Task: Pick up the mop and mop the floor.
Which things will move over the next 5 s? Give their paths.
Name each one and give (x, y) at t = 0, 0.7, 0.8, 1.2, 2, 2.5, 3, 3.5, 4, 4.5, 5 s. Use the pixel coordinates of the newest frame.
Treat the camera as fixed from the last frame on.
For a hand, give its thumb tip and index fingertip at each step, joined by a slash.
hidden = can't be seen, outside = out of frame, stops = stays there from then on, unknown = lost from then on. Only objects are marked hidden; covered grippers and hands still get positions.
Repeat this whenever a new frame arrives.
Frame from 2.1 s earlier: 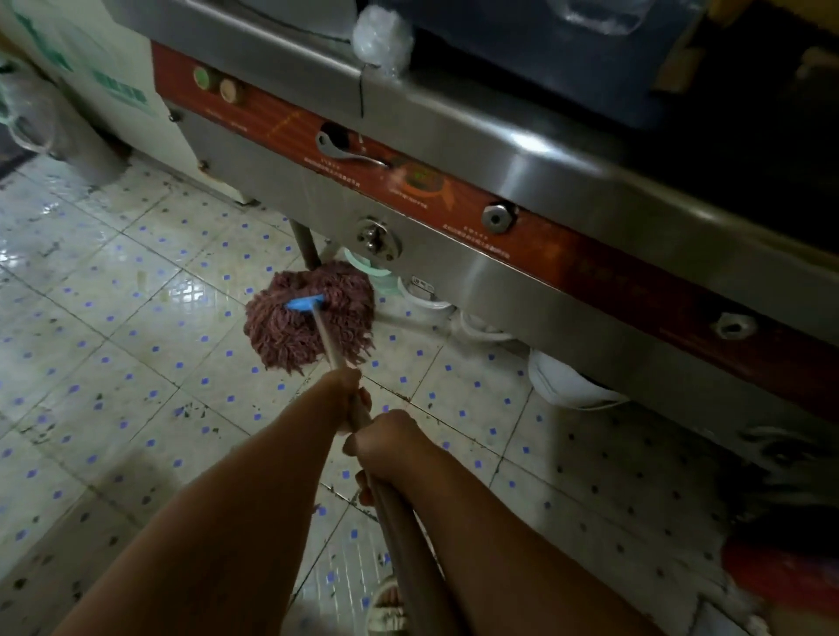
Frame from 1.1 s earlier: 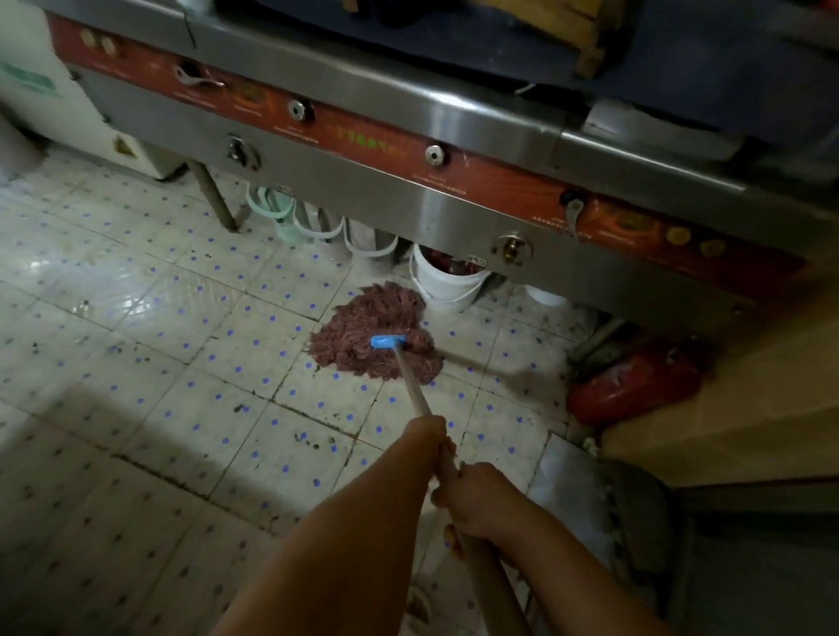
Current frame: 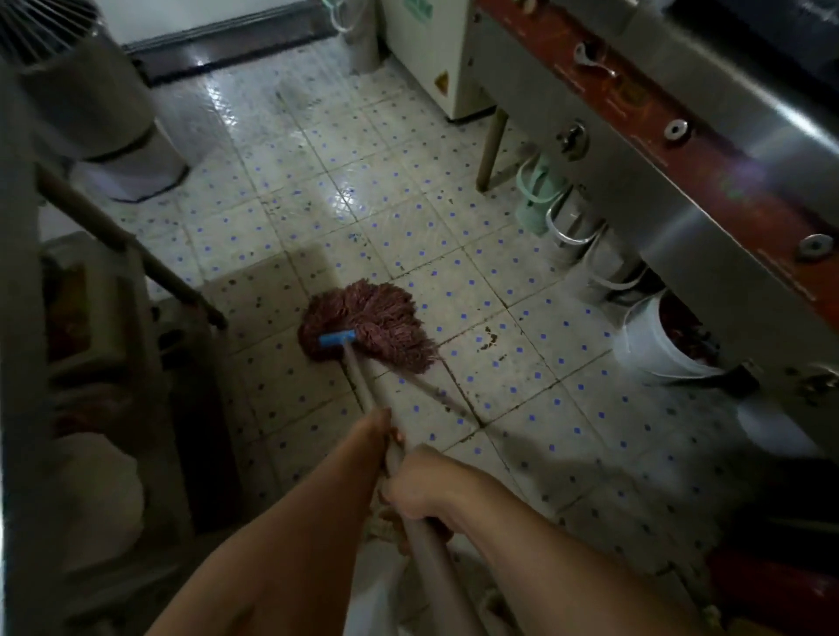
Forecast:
string mop with maroon head and blue clamp: (343, 340) (451, 451) (510, 450) (688, 465) (355, 590) outside outside (704, 579) (530, 460) (271, 424) (219, 311)
left hand: (390, 410)/(407, 426) (491, 520)/(511, 536) (547, 523)/(564, 543) (735, 568)/(731, 576) outside outside outside outside (570, 531)/(581, 566) (356, 476)/(359, 492) (284, 359)/(287, 371)
right hand: (390, 491)/(392, 493) (555, 635)/(547, 604) outside/(607, 621) outside outside outside outside outside outside (375, 574)/(376, 543) (286, 403)/(288, 393)

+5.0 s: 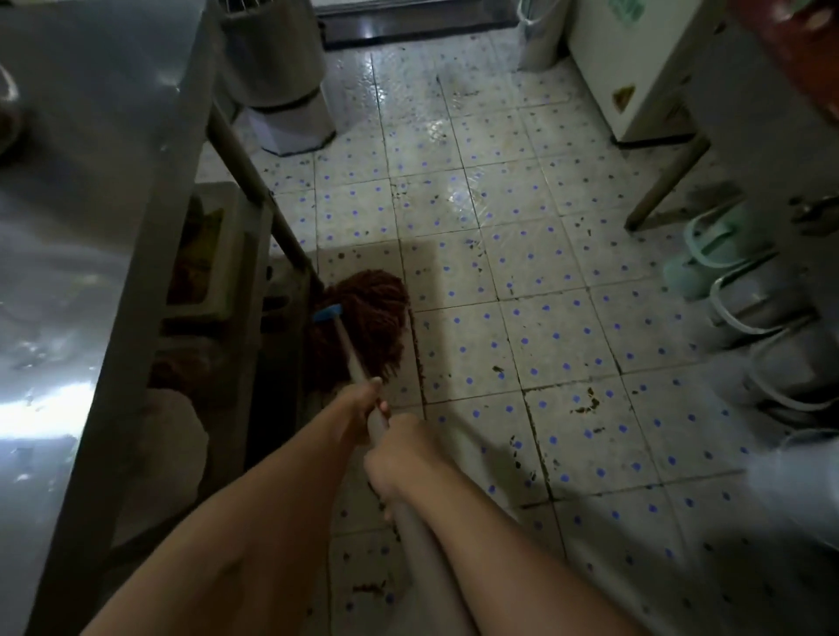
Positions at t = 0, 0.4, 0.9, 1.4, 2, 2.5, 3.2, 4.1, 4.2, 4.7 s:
string mop with maroon head and blue clamp: (332, 313) (338, 335) outside outside (388, 325) (539, 290) outside (571, 204) (516, 196) (396, 178)
left hand: (378, 381)/(380, 400) (394, 402)/(398, 420) outside outside (437, 380)/(447, 397) (577, 374)/(588, 391) outside (601, 284)/(604, 295) (552, 274)/(560, 283) (438, 252)/(443, 252)
right hand: (374, 454)/(377, 437) (399, 500)/(399, 442) outside outside (462, 448)/(457, 421) (628, 435)/(614, 430) outside (634, 327)/(632, 321) (581, 312)/(572, 309) (467, 261)/(461, 258)

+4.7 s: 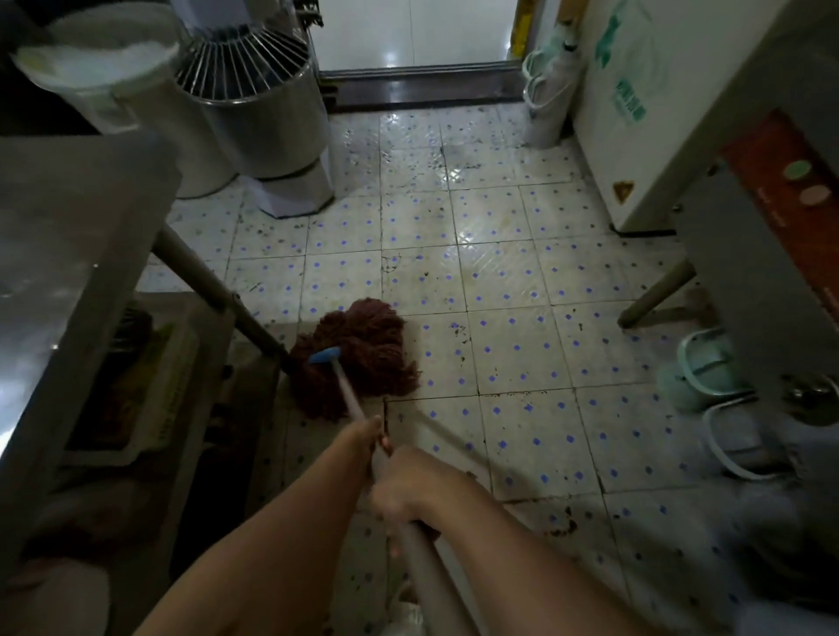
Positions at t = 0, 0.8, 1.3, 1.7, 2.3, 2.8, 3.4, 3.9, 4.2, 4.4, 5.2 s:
string mop with maroon head and blue clamp: (329, 355) (678, 309) (694, 282) (590, 255) (337, 237) (386, 238) (678, 239) (660, 253) (528, 261) (420, 279) (370, 234)
left hand: (379, 420)/(380, 432) (701, 400)/(715, 414) (727, 366)/(718, 368) (633, 336)/(633, 346) (391, 301)/(393, 306) (422, 307)/(431, 306) (710, 328)/(713, 336) (695, 341)/(701, 348) (561, 346)/(565, 357) (470, 360)/(474, 372) (417, 302)/(422, 306)
right hand: (381, 497)/(387, 464) (763, 459)/(756, 461) (753, 404)/(745, 403) (639, 378)/(635, 376) (390, 333)/(387, 329) (444, 318)/(446, 321) (748, 356)/(732, 358) (723, 379)/(713, 380) (574, 394)/(573, 389) (475, 416)/(478, 414) (422, 319)/(426, 314)

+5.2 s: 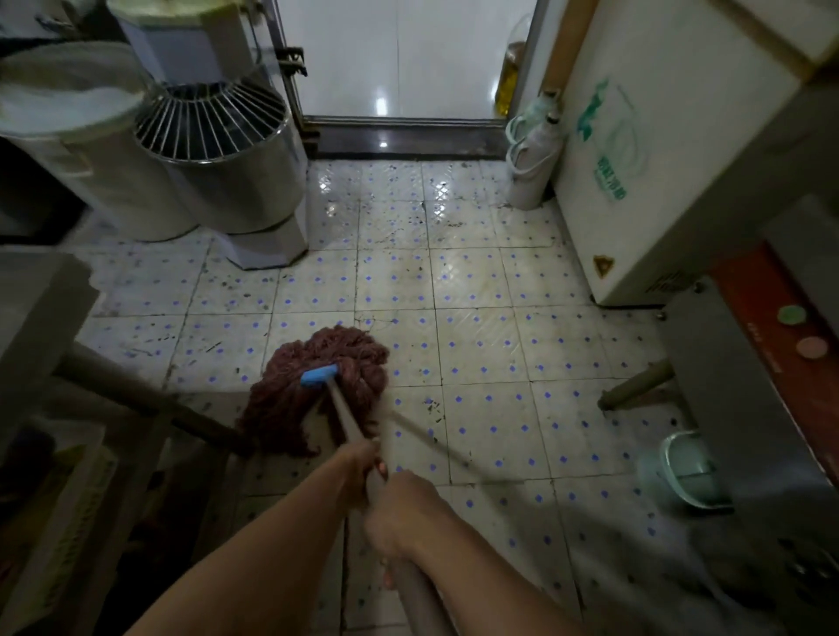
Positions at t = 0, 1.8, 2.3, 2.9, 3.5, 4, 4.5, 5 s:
string mop with maroon head and blue clamp: (324, 375) (455, 177) (489, 200) (535, 232) (581, 174) (594, 142) (600, 186) (636, 289)
left hand: (378, 443)/(382, 460) (468, 249)/(466, 260) unknown
right hand: (375, 517)/(383, 490) (454, 244)/(458, 241) unknown

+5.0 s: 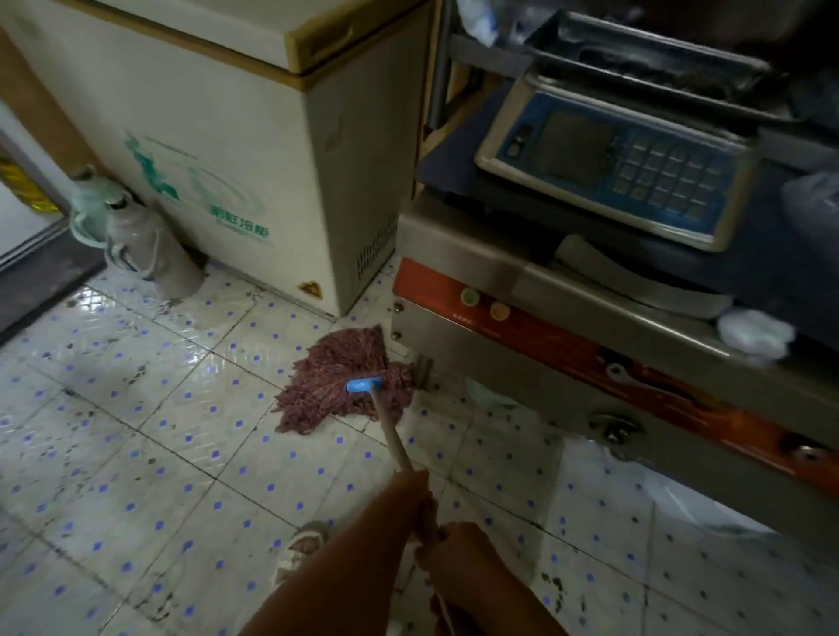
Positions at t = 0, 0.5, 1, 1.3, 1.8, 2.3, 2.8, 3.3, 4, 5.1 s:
string mop with maroon head and blue clamp: (370, 384) (341, 361) (305, 352) (273, 378) (244, 363) (342, 245) (384, 222) (324, 278) (361, 261) (235, 307)
left hand: (427, 473)/(426, 484) (376, 451)/(372, 464) (308, 448)/(294, 466) (270, 474)/(247, 493) (233, 459)/(231, 475) (332, 330)/(322, 331) (382, 288)/(378, 294) (308, 367)/(298, 372) (342, 337)/(334, 339) (217, 404)/(205, 411)
right hand: (418, 535)/(417, 543) (337, 504)/(340, 513) (233, 488)/(237, 496) (163, 531)/(188, 523) (118, 497)/(113, 500) (267, 324)/(268, 327) (339, 276)/(332, 281) (228, 356)/(220, 351) (278, 324)/(272, 322) (130, 415)/(131, 422)

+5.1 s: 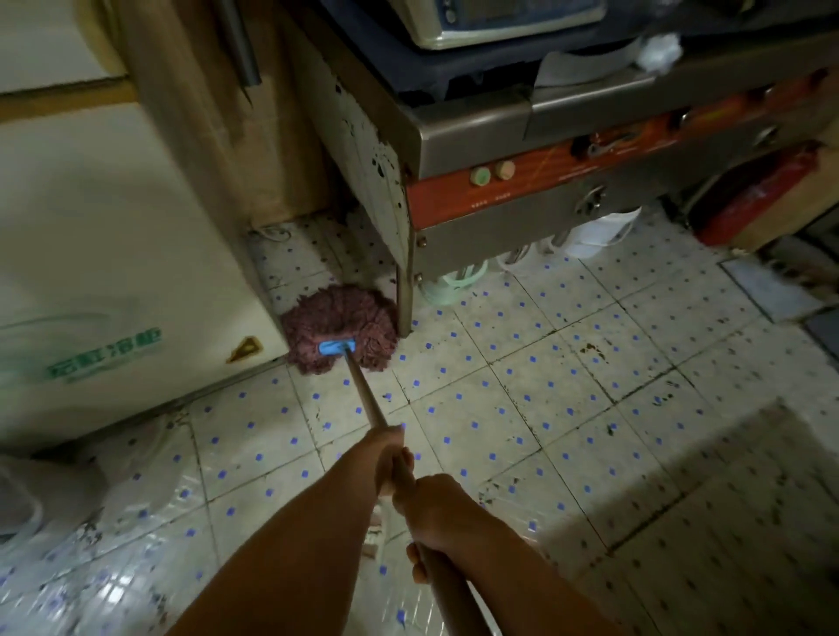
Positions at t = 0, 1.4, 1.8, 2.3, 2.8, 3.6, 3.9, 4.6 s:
string mop with maroon head and blue clamp: (341, 346) (297, 249) (328, 355) (390, 543) (199, 578) outside outside outside
left hand: (410, 432)/(409, 446) (343, 318)/(342, 327) (384, 453)/(385, 464) outside outside outside outside outside
right hand: (403, 492)/(400, 503) (321, 347)/(326, 358) (366, 523)/(366, 529) outside outside outside outside outside

